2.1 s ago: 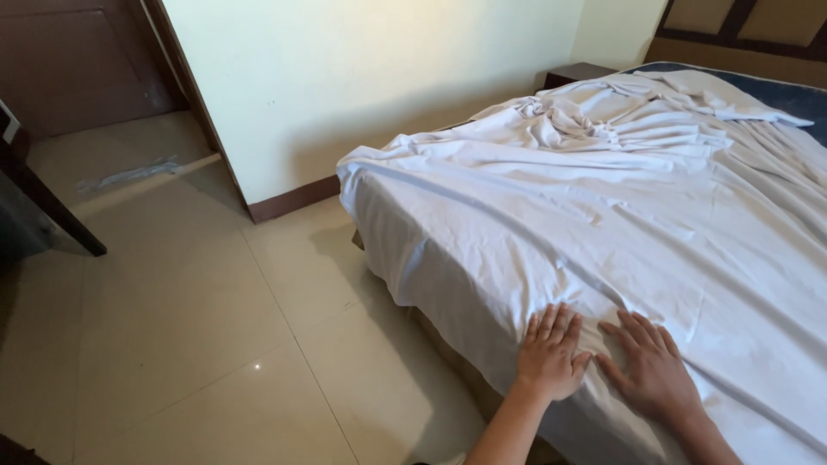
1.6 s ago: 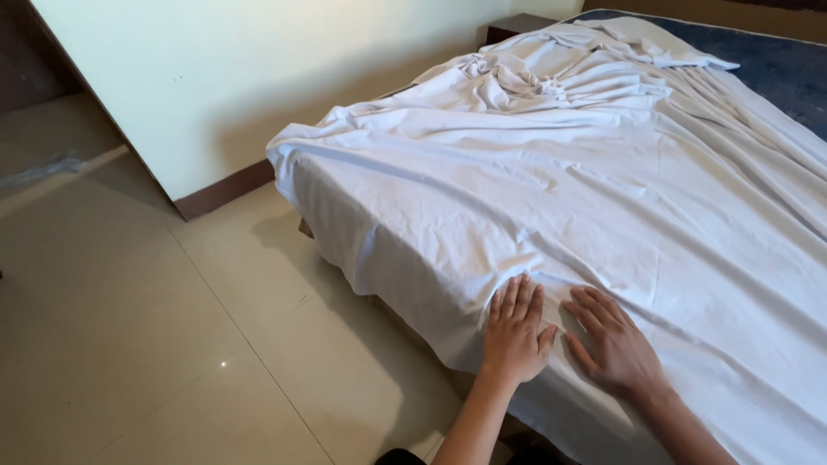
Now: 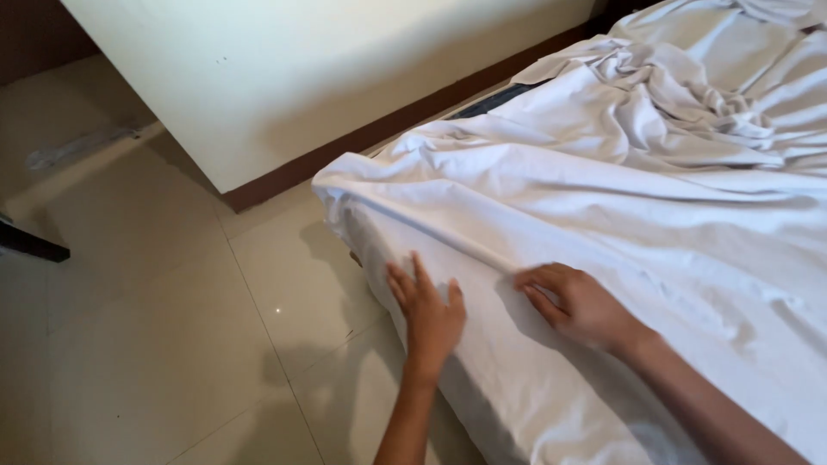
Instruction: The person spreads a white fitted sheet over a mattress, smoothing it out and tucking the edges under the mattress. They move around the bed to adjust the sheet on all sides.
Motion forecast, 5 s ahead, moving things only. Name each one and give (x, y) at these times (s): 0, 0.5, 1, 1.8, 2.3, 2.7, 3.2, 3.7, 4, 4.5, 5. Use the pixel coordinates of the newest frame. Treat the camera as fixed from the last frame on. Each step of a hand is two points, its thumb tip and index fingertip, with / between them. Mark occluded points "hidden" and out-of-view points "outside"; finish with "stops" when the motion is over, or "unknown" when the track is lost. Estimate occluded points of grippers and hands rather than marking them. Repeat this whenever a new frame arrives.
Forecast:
white bed sheet: (633, 245) (546, 208) (518, 192) (512, 190) (521, 179) (520, 196) (538, 207) (747, 328) outside outside outside
left hand: (456, 281)/(422, 254) (393, 209)/(364, 195) (400, 171)/(379, 158) (415, 144)/(401, 123) (449, 225)/(431, 200) (453, 202)/(438, 175) (447, 227)/(457, 212) (578, 389)/(534, 340) (586, 346)/(537, 310) (563, 362)/(541, 317) (547, 354)/(532, 310)
right hand: (529, 295)/(524, 286) (475, 226)/(477, 192) (467, 195)/(476, 161) (462, 188)/(466, 160) (482, 168)/(480, 150) (491, 164)/(484, 146) (459, 280)/(454, 255) outside/(626, 464) outside/(666, 440) outside outside

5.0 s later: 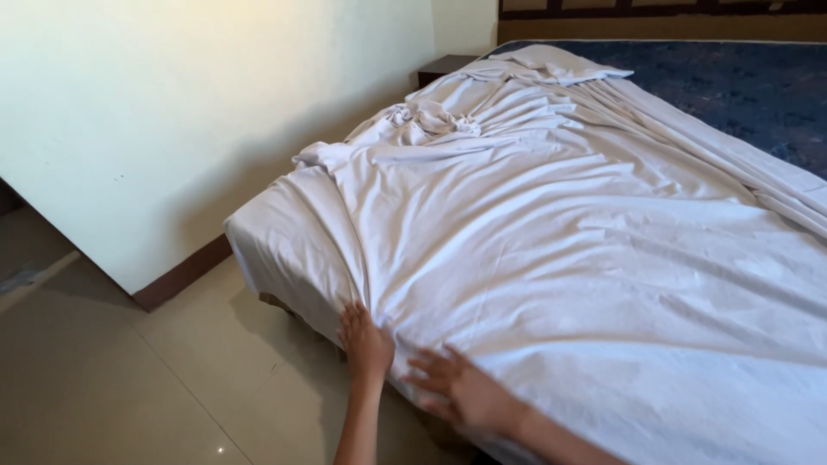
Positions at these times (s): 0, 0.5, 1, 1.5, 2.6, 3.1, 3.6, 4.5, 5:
white bed sheet: (530, 239) (493, 223) (489, 222) (506, 219) (528, 243) (507, 231) (486, 219) (386, 185) (366, 198)
left hand: (378, 329)/(359, 301) (408, 293)/(382, 273) (409, 302)/(399, 286) (422, 297)/(403, 278) outside/(742, 437) unknown
right hand: (427, 400)/(414, 376) (459, 339)/(455, 307) (458, 347)/(449, 334) (466, 348)/(455, 331) unknown

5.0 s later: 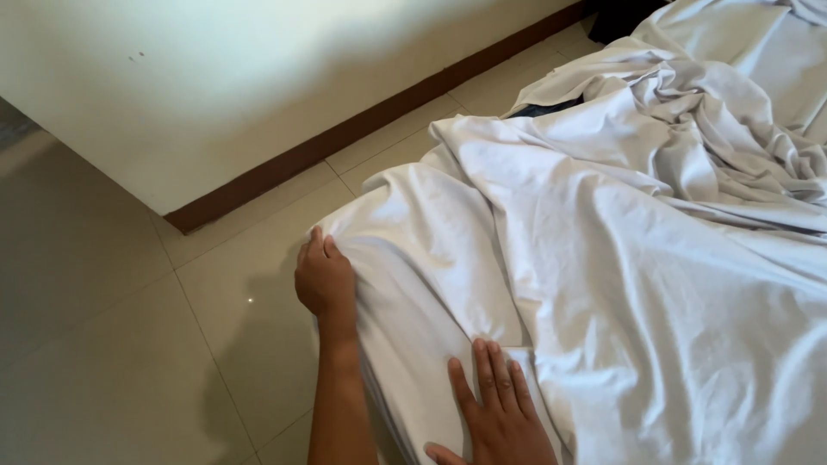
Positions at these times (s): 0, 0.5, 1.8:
white bed sheet: (614, 258) (592, 241) outside
left hand: (333, 239)/(314, 233) (310, 221)/(315, 228) outside
right hand: (428, 444)/(460, 359) (419, 397)/(418, 358) outside

